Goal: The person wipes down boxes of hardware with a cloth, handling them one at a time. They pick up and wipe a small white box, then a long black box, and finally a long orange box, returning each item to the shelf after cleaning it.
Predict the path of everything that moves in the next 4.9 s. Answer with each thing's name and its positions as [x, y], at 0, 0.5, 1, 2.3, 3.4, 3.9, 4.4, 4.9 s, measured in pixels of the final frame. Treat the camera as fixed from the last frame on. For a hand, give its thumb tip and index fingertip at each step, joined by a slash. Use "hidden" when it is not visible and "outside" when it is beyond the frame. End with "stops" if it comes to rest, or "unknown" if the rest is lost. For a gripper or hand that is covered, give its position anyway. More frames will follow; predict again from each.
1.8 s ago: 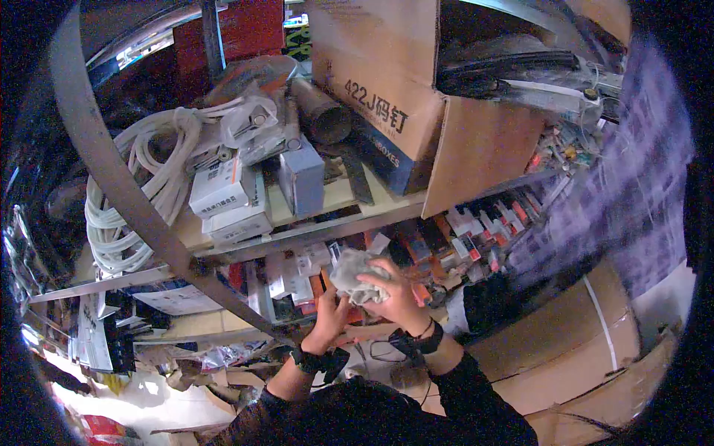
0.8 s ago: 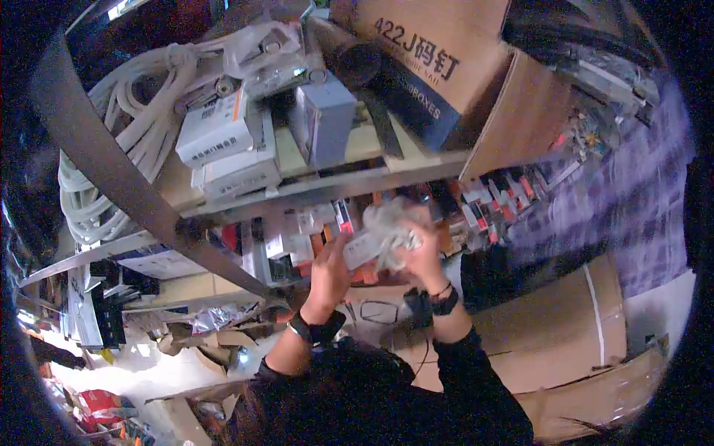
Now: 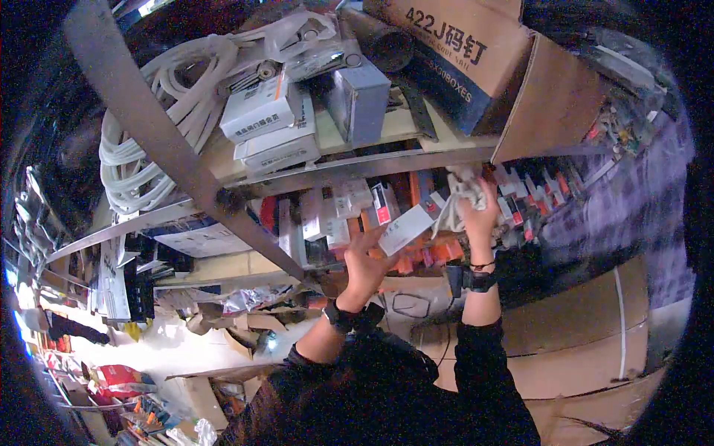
pale wiping cloth: [459, 201] [490, 242] [478, 251] [467, 260] [348, 234] [455, 222] [396, 205] [420, 203]
small white box: [405, 230] [338, 219] [287, 209] [298, 216] stops
small white box: [336, 229] [336, 229] [336, 229] [334, 231] [330, 272] [369, 245] [385, 241] [368, 238]
left hand: [393, 251]/[383, 228] [319, 238]/[337, 228] [309, 221]/[299, 210] [350, 242]/[315, 219] [319, 294]/[330, 292] [336, 266]/[364, 264] [364, 250]/[385, 258] [333, 254]/[358, 256]
right hand: [461, 202]/[474, 180] [501, 249]/[514, 231] [486, 258]/[498, 237] [476, 265]/[487, 245] [350, 231]/[355, 205] [462, 236]/[479, 212] [404, 229]/[399, 219] [431, 197]/[431, 183]

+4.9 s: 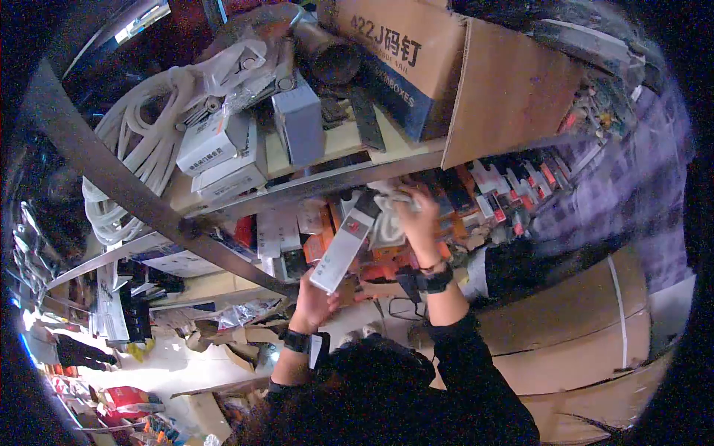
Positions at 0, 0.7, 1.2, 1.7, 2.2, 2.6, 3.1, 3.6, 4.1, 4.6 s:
pale wiping cloth: [388, 212] [445, 221] [397, 237] [409, 193] [370, 228] [419, 202] [386, 248] [408, 226] [356, 292] [407, 282]
small white box: [343, 250] [367, 246] [370, 245] [380, 229] [358, 247] [375, 226] [355, 246] [348, 235] [325, 236] [285, 232]
left hand: [309, 268]/[334, 268] [344, 272]/[358, 261] [377, 255]/[364, 217] [371, 260]/[353, 227] [372, 263]/[358, 238] [369, 254]/[357, 228] [336, 250]/[352, 253] [316, 253]/[349, 254] [299, 254]/[331, 256] [267, 240]/[288, 234]
right hand: [400, 204]/[398, 190] [449, 229]/[451, 213] [412, 258]/[404, 241] [411, 197]/[412, 184] [385, 252]/[376, 240] [414, 201]/[419, 186] [399, 273]/[399, 254] [418, 226]/[424, 208] [366, 290]/[365, 274] [413, 293]/[417, 275]

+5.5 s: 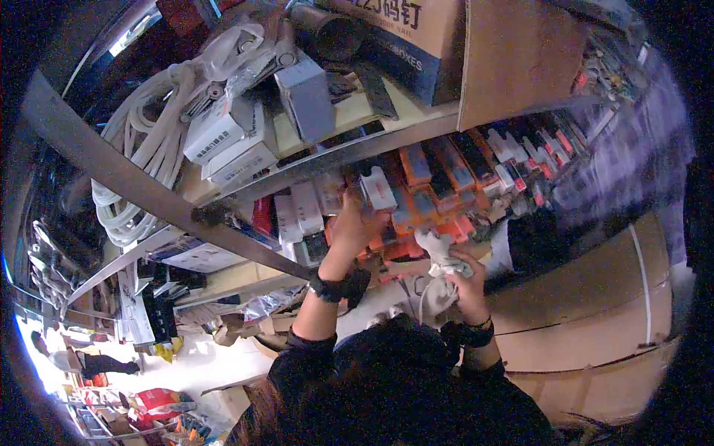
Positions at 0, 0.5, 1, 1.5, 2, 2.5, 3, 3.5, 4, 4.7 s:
pale wiping cloth: [442, 268] [442, 273] [398, 280] [388, 284] [429, 267] [454, 240] [439, 183] [462, 156] [370, 272] [440, 154]
long black box with white ends: [373, 178] [375, 181] [364, 229] [380, 242] [441, 212] [429, 210] [420, 215] [419, 213] [423, 213] [390, 219]
left hand: [386, 213]/[350, 181] [391, 208]/[358, 168] [357, 293]/[336, 255] [367, 326]/[341, 276] [402, 298]/[384, 243] [392, 288]/[375, 250] [388, 284]/[379, 252] [387, 287]/[380, 251] [372, 300]/[372, 276] [336, 268]/[361, 269]
right hand: [448, 276]/[449, 257] [452, 283]/[454, 263] [408, 291]/[411, 270] [388, 272]/[379, 266] [430, 264]/[433, 245] [458, 268]/[464, 242] [453, 196]/[442, 186] [465, 172]/[461, 158] [388, 293]/[374, 283] [443, 160]/[437, 145]

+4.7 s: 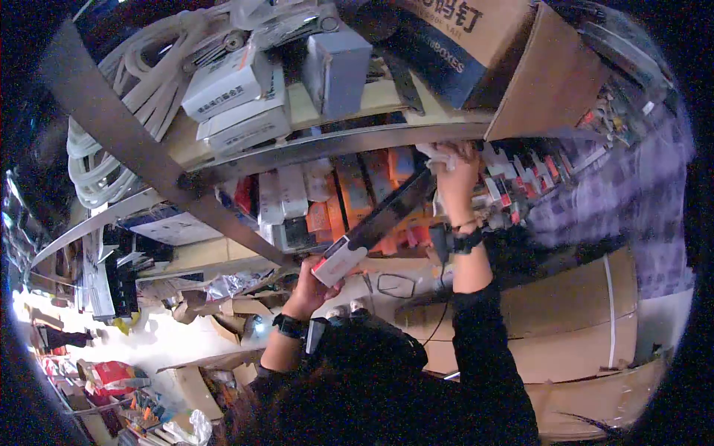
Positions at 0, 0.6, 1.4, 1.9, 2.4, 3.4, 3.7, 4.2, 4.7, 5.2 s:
pale wiping cloth: [440, 157] [370, 218] [416, 185] [391, 191] [427, 166] [419, 182] [393, 279] [393, 230] [471, 324] [493, 298]
long black box with white ends: [385, 214] [392, 210] [381, 216] [378, 218] [376, 220] [377, 223] [391, 224] [358, 192] [340, 169] [344, 167]
left hand: [317, 256]/[342, 261] [318, 254]/[347, 258] [339, 278]/[324, 254] [305, 267]/[314, 273] [304, 265]/[322, 283] [310, 270]/[342, 271] [323, 291]/[350, 276] [326, 274]/[343, 244] [324, 211]/[337, 199] [341, 212]/[346, 194]
right hand: [441, 163]/[439, 148] [376, 242]/[371, 236] [421, 208]/[419, 196] [397, 212]/[394, 206] [433, 185]/[432, 172] [419, 205]/[421, 191] [406, 261]/[399, 258] [391, 247]/[382, 232] [489, 328]/[481, 313] [509, 296]/[500, 286]

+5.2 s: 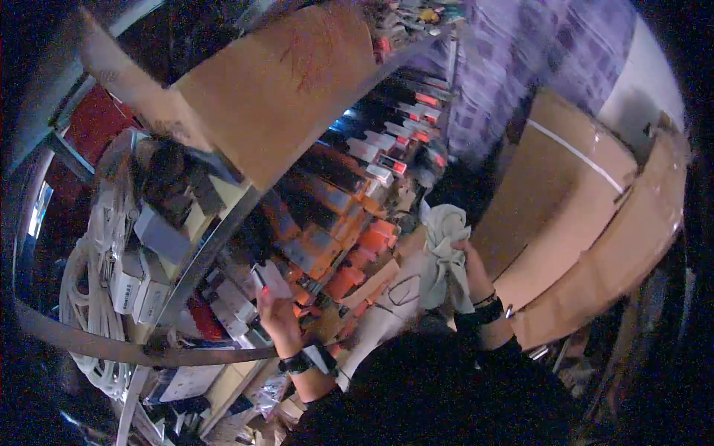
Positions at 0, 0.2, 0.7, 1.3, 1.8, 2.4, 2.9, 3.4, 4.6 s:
pale wiping cloth: [445, 254] [457, 224] [480, 204] [516, 191] [486, 197] [410, 151] [414, 142] [456, 184] [423, 267]
long black box with white ends: [258, 256] [255, 261] [332, 173] [377, 119] [378, 160] stops
long black box with white ends: hidden hidden [379, 132] [379, 132] [379, 132] [379, 132] [372, 130] [404, 142] [337, 220]
left hand: [266, 295]/[264, 279] [271, 304]/[268, 284] [357, 202]/[354, 188] [411, 122]/[393, 116] [436, 188]/[429, 175] [376, 264]/[370, 255] [353, 282]/[353, 274] [384, 238]/[387, 232] [362, 233]/[359, 231]
right hand: [457, 241]/[443, 241] [466, 215]/[453, 216] [487, 194]/[477, 195] [528, 180]/[513, 180] [493, 189]/[481, 190] [405, 148]/[405, 126] [404, 132]/[408, 120] [458, 155]/[450, 153] [414, 245]/[405, 230]

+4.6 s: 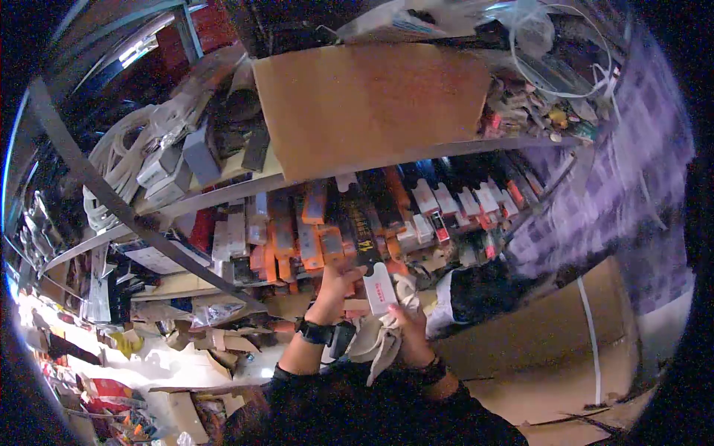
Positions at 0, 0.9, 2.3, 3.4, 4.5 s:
pale wiping cloth: [385, 329] [320, 289] [292, 280] [343, 206] [339, 207]
long black box with white ends: [363, 236] [347, 229] [323, 244] [315, 245] [313, 257]
left hand: [363, 265]/[363, 262] [323, 311]/[328, 298] [278, 301]/[295, 298] [296, 310]/[282, 288] [257, 306]/[274, 299]
right hand: [392, 307]/[399, 289] [338, 302]/[321, 288] [311, 292]/[293, 282] [343, 191]/[342, 183] [344, 205]/[338, 193]

